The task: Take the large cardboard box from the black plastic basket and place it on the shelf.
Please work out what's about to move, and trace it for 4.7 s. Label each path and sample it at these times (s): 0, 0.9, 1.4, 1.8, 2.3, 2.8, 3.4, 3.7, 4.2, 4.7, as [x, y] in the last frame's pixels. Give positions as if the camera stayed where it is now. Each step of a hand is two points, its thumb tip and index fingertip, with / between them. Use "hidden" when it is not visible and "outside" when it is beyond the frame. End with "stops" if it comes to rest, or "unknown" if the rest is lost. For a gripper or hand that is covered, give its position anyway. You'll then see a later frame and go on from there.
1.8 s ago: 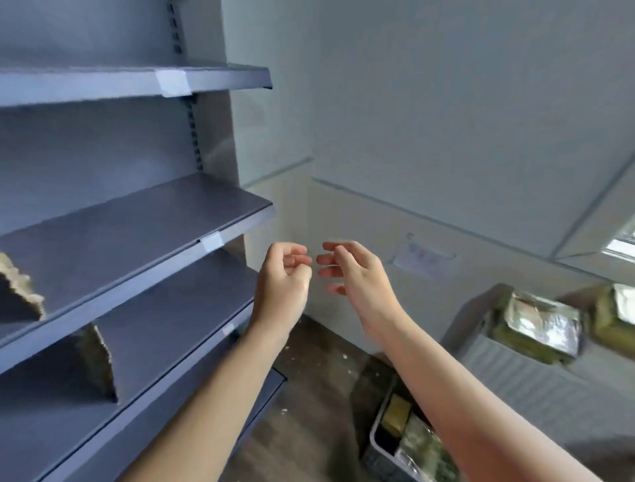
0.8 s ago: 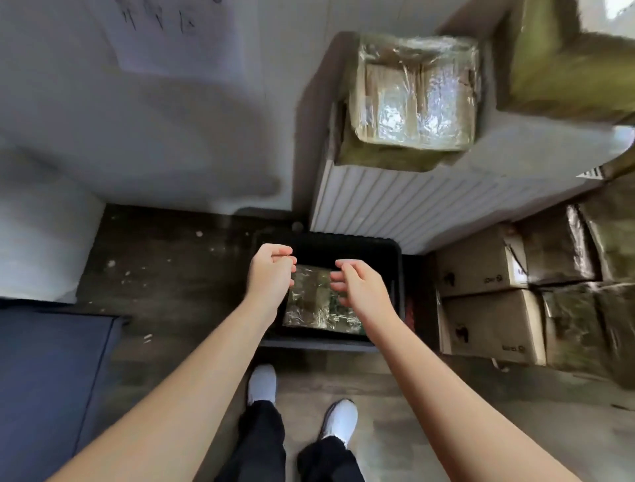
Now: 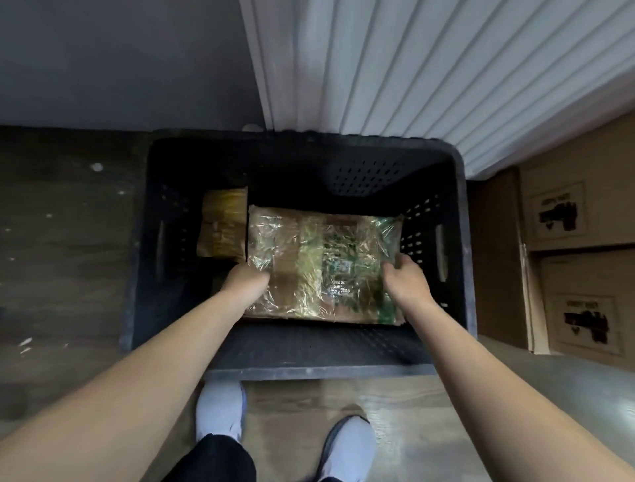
large cardboard box with green tree print: [323, 265] [320, 274] [305, 271] [282, 283] [175, 287] hidden hidden hidden hidden hidden
left hand: [262, 277]/[267, 279] [217, 221]/[220, 251] [111, 229]/[154, 267] [61, 299]/[98, 289] outside unknown
right hand: [386, 260]/[396, 252] [424, 242]/[435, 245] [537, 206]/[470, 235] [541, 177]/[460, 231] [440, 309]/[432, 235] unknown

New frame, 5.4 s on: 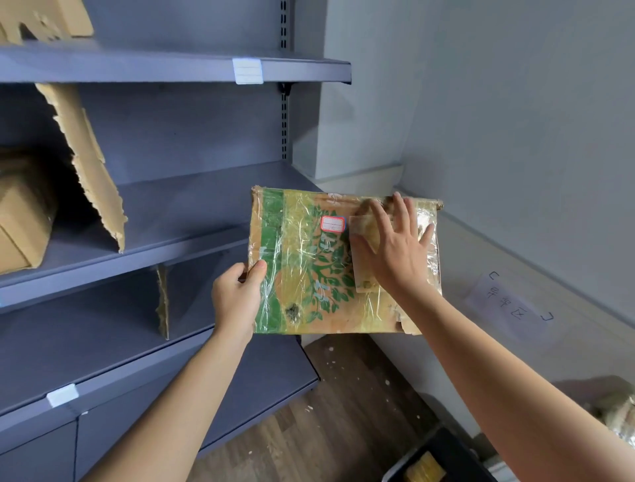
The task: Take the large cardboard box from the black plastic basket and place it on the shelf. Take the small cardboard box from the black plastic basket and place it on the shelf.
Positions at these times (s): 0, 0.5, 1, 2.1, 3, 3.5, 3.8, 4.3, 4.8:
large cardboard box with green tree print: [344, 261] [183, 193] [206, 154] [245, 141] [423, 212] stops
small cardboard box with yellow tape: [425, 469] [425, 469] [425, 469] [425, 469] [425, 469] [425, 469] [425, 469] [429, 473] outside
left hand: [263, 264]/[245, 288] [193, 225]/[187, 246] [209, 212]/[170, 182] [207, 180]/[185, 162] [450, 312]/[451, 301] [493, 420]/[494, 411] [457, 450]/[459, 444] [433, 471]/[430, 469] [426, 481]/[423, 476]
right hand: [356, 232]/[373, 199] [330, 210]/[357, 192] [292, 204]/[298, 182] [272, 165]/[278, 150] [488, 322]/[487, 327] [532, 441]/[527, 446] [488, 469]/[485, 473] [441, 481]/outside [439, 480]/outside

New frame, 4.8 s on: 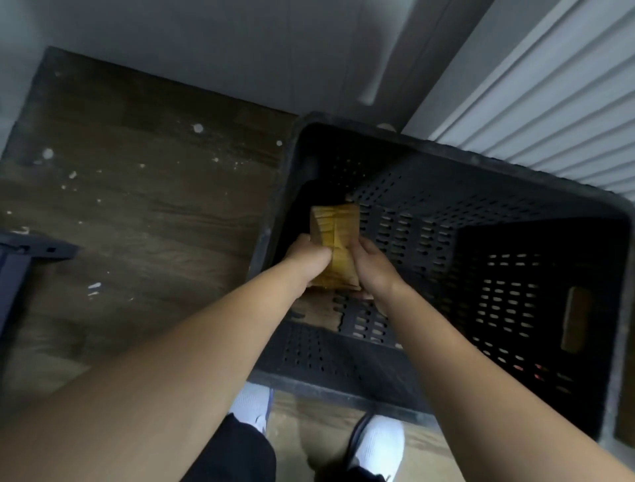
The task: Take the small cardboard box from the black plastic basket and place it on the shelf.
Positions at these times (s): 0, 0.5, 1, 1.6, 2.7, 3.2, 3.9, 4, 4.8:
small cardboard box with yellow tape: [335, 246] [356, 230] hidden hidden hidden hidden hidden hidden hidden
left hand: [327, 253]/[322, 241] [342, 161]/[309, 224] unknown
right hand: [349, 232]/[356, 232] [474, 130]/[396, 214] unknown

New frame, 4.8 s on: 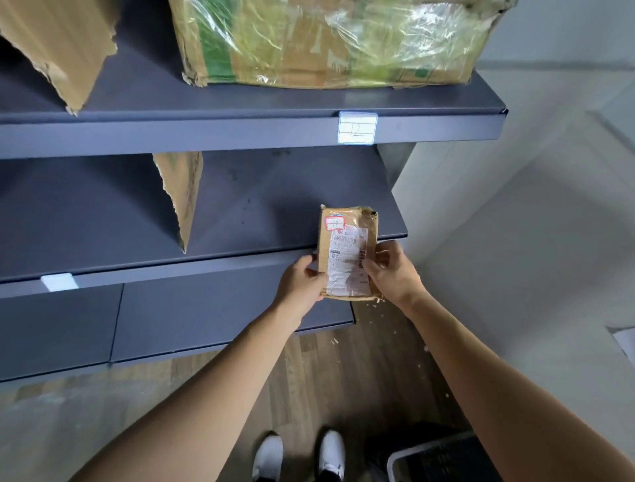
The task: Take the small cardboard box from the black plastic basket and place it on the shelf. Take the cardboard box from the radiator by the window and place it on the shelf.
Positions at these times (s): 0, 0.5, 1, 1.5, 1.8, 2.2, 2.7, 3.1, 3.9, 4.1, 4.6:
small cardboard box with yellow tape: [348, 252] [317, 215] [311, 179] stops
left hand: [327, 276]/[330, 264] [312, 235]/[305, 228] [296, 195]/[303, 184] [344, 239]/[346, 230] [503, 318]/[503, 301] outside outside outside outside outside outside
right hand: [363, 258]/[373, 249] [339, 228]/[352, 214] [334, 184]/[338, 183] [403, 233]/[394, 232] [590, 327]/[566, 315] outside outside outside outside outside outside

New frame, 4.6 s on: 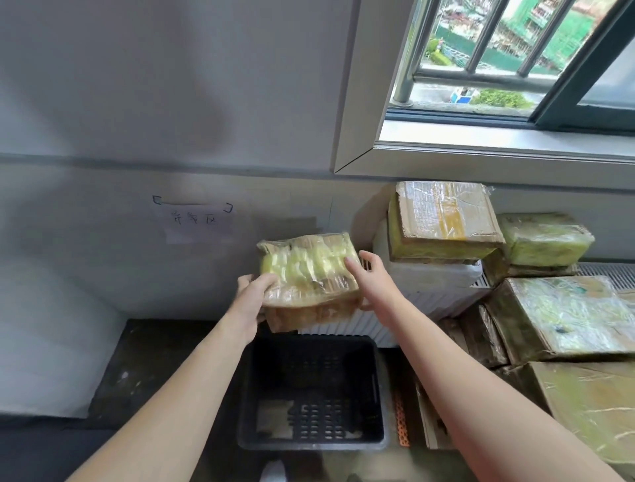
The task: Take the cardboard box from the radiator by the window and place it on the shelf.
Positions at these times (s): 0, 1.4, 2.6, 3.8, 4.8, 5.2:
square plastic-wrapped cardboard box: [310, 280] [285, 241] [222, 307] hidden hidden hidden
left hand: [281, 273]/[270, 276] [265, 272]/[249, 265] [164, 299]/[134, 303] unknown
right hand: [347, 254]/[357, 253] [335, 255]/[331, 230] [227, 247]/[214, 233] unknown

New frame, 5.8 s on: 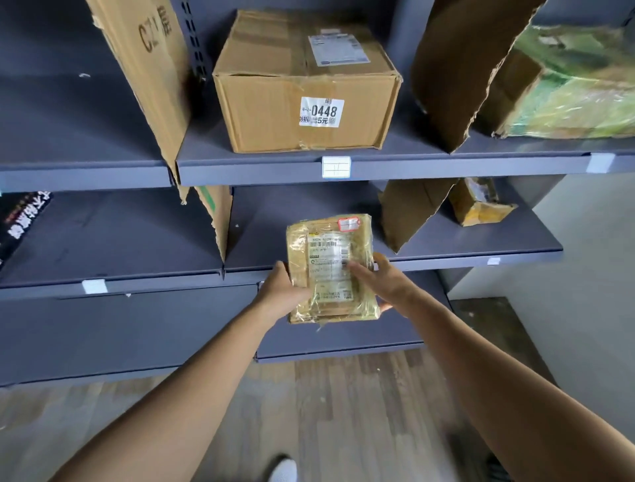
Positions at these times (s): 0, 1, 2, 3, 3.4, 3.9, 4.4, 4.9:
square plastic-wrapped cardboard box: [332, 269] [314, 210] hidden hidden hidden hidden hidden hidden
left hand: [313, 290]/[298, 275] [289, 234]/[293, 219] outside unknown
right hand: [344, 260]/[358, 260] [336, 231]/[341, 210] outside unknown

